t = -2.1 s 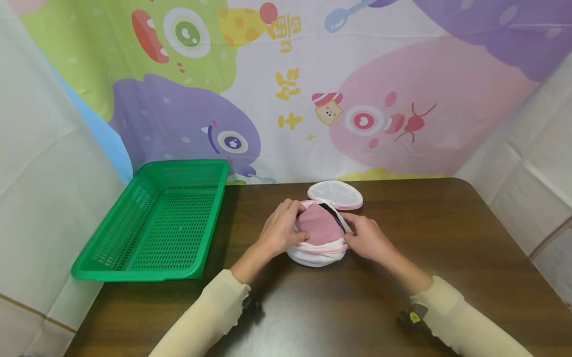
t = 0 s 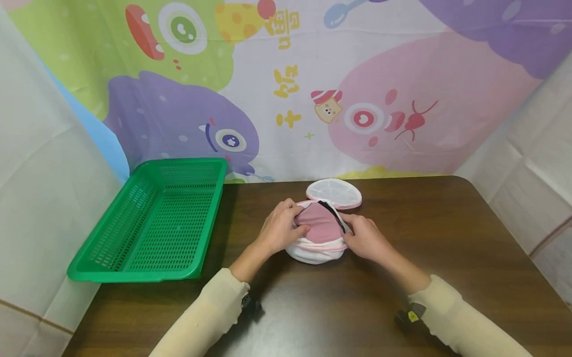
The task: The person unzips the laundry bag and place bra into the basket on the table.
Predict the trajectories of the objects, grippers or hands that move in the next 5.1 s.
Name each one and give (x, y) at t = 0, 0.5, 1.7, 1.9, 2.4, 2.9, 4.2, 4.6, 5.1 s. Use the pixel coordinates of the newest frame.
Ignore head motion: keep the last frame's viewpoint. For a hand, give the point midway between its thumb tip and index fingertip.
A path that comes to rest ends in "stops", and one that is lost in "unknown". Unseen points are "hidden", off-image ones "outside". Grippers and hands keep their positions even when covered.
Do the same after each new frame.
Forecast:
pink and black bra bundle: (318, 223) (316, 222) (312, 216) (313, 217) (311, 216) (309, 216) (300, 205) (292, 199) (282, 193)
left hand: (303, 221) (300, 218) (295, 209) (297, 209) (297, 209) (293, 211) (278, 198) (273, 191) (263, 190)

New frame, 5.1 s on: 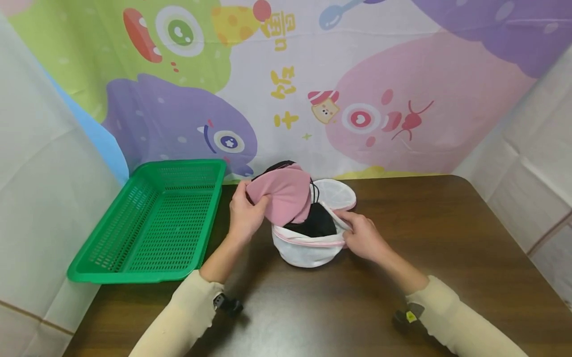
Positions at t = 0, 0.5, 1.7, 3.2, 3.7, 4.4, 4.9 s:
pink and black bra bundle: (281, 193) (276, 195) (266, 206) (233, 205) (216, 198) (204, 195) (195, 189)
left hand: (261, 190) (257, 193) (251, 201) (219, 198) (205, 193) (195, 189) (189, 186)

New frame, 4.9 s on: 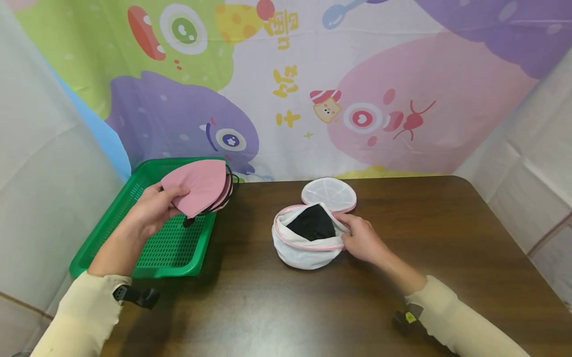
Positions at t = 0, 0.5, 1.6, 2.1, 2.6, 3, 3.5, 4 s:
pink and black bra bundle: (197, 186) (192, 181) (184, 170) (174, 170) (169, 177) (171, 181) (169, 186) (173, 191)
left hand: (191, 183) (186, 179) (177, 171) (170, 173) (167, 180) (160, 180) (158, 185) (160, 189)

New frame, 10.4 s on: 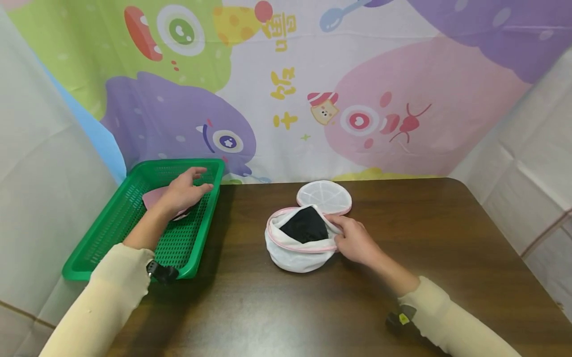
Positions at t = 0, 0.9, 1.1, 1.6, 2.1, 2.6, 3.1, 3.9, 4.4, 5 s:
left hand: (210, 176) (229, 179) (235, 179) (249, 187) (258, 197) (264, 205) (271, 211) (280, 216) (287, 222) (291, 227)

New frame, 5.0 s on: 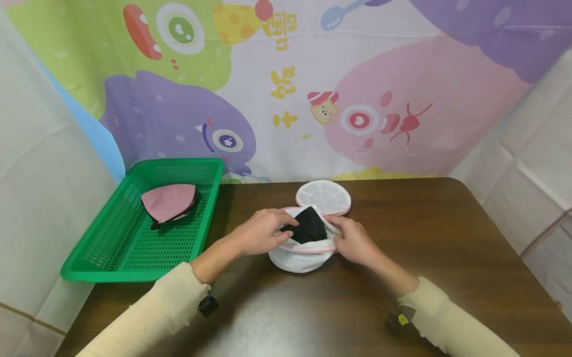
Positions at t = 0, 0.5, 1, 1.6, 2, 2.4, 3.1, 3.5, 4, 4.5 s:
black bra: (307, 226) (307, 226) (304, 224) (302, 224) (301, 225) (300, 225) (299, 227) (300, 228) (299, 230) (293, 225)
left hand: (291, 227) (291, 228) (288, 228) (286, 225) (287, 224) (287, 224) (288, 226) (287, 230) (287, 230) (278, 224)

